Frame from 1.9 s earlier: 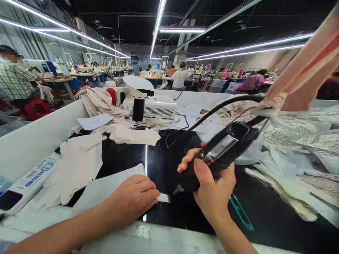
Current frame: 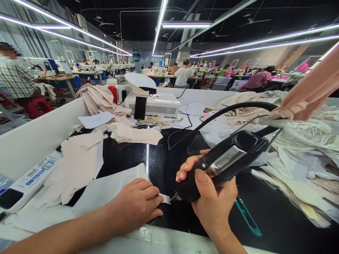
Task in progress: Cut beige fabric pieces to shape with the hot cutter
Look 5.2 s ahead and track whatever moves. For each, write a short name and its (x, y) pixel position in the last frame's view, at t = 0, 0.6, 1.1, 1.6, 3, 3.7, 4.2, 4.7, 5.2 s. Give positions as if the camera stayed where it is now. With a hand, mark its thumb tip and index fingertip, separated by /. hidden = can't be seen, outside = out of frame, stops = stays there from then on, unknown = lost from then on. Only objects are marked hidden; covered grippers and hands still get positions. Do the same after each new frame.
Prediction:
black hot cutter: (221, 165) (224, 172) (231, 173) (231, 173) (207, 158) (222, 163) (222, 167) (224, 169) (225, 157)
long beige fabric piece: (111, 189) (111, 191) (113, 192) (114, 190) (117, 189) (117, 189) (117, 189) (115, 189) (139, 199)
left hand: (163, 213)/(161, 202) (166, 211)/(163, 206) (165, 213)/(161, 207) (164, 212)/(162, 206) (163, 211)/(161, 205) (162, 211)/(161, 205) (163, 210)/(161, 205) (162, 209)/(163, 204) (146, 184)/(151, 188)
right hand: (193, 164)/(201, 156) (201, 166)/(208, 160) (207, 166)/(212, 160) (204, 166)/(212, 160) (183, 156)/(194, 150) (194, 158)/(204, 154) (192, 163)/(203, 156) (196, 164)/(205, 158) (203, 153)/(210, 152)

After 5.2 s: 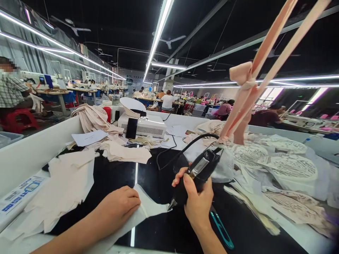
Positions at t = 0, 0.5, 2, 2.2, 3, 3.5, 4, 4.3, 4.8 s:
black hot cutter: (197, 173) (192, 168) (183, 168) (184, 168) (179, 175) (193, 172) (182, 170) (184, 175) (190, 180)
long beige fabric piece: (127, 220) (134, 227) (125, 226) (125, 227) (121, 226) (127, 233) (109, 234) (111, 235) (111, 240)
left hand: (135, 203)/(140, 208) (134, 213)/(130, 223) (149, 227)/(152, 209) (147, 226)/(152, 209) (145, 223)/(159, 201) (140, 214)/(140, 214) (121, 206)/(134, 212) (133, 197)/(139, 198) (129, 206)/(135, 203)
right hand: (182, 169)/(187, 169) (178, 165)/(183, 167) (168, 167)/(174, 168) (167, 169)/(172, 168) (162, 176)/(165, 171) (174, 171)/(184, 169) (165, 172)/(171, 166) (165, 176)/(172, 169) (169, 181)/(176, 172)

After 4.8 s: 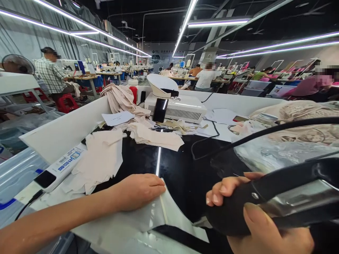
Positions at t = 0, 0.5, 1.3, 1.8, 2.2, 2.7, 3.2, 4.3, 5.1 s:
black hot cutter: (289, 199) (241, 154) (215, 146) (225, 148) (218, 148) (230, 152) (224, 156) (272, 179) (282, 188)
long beige fabric piece: (140, 219) (146, 220) (147, 220) (147, 220) (146, 219) (146, 219) (145, 220) (141, 219) (144, 205)
left hand: (159, 193)/(165, 191) (160, 192)/(166, 193) (160, 194)/(167, 194) (159, 192)/(165, 194) (160, 193)/(165, 195) (157, 194)/(165, 196) (157, 195)/(164, 196) (160, 193)/(167, 194) (163, 207)/(169, 209)
right hand: (235, 189)/(241, 176) (207, 153)/(220, 147) (188, 147)/(199, 142) (194, 146)/(206, 142) (190, 147)/(200, 143) (197, 151)/(209, 146) (193, 154)/(205, 149) (227, 171)/(237, 163) (232, 179)/(244, 171)

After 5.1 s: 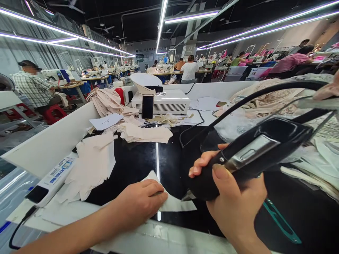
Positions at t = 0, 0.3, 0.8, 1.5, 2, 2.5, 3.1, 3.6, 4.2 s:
black hot cutter: (249, 157) (223, 149) (223, 147) (255, 154) (249, 159) (239, 157) (231, 152) (221, 147) (249, 129)
long beige fabric piece: (143, 201) (145, 208) (144, 208) (139, 203) (128, 196) (128, 200) (128, 202) (138, 204) (150, 204)
left hand: (161, 199)/(167, 200) (166, 203)/(172, 204) (167, 203)/(172, 205) (168, 201)/(172, 201) (170, 207)/(175, 207) (174, 210)/(181, 208) (175, 209)/(183, 207) (170, 202)/(177, 200) (163, 169)/(162, 173)
right hand: (209, 158)/(221, 149) (194, 151)/(202, 145) (193, 150)/(202, 144) (214, 154)/(227, 147) (210, 160)/(222, 150) (204, 157)/(215, 150) (198, 154)/(207, 148) (191, 151)/(205, 145) (182, 194)/(178, 198)

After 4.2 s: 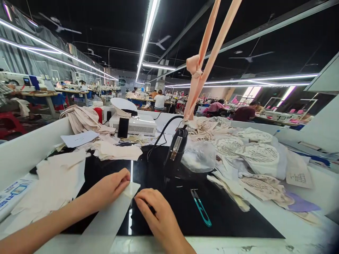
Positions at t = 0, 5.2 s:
left hand: (128, 181)/(127, 185) (89, 174)/(90, 175)

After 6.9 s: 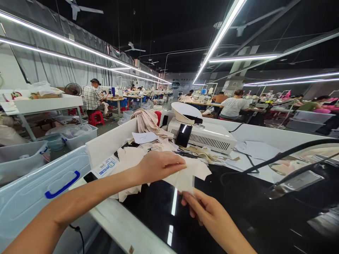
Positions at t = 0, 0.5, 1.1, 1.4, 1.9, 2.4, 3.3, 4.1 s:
black hot cutter: (299, 185) (299, 185) (299, 185) (299, 185) (280, 184) (253, 194) (244, 193) (238, 190)
curved beige fabric piece: (180, 178) (187, 204) (184, 208) (185, 206) (182, 203) (181, 202) (179, 202) (179, 198)
left hand: (184, 168)/(183, 170) (189, 236)/(187, 222) (184, 224)/(182, 221) (189, 232)/(183, 229) (196, 247)/(186, 243) (195, 241)/(189, 242) (195, 241)/(193, 242) (193, 230)/(194, 235)
right hand: (180, 190)/(183, 207) (214, 199)/(195, 185) (219, 214)/(197, 199) unknown

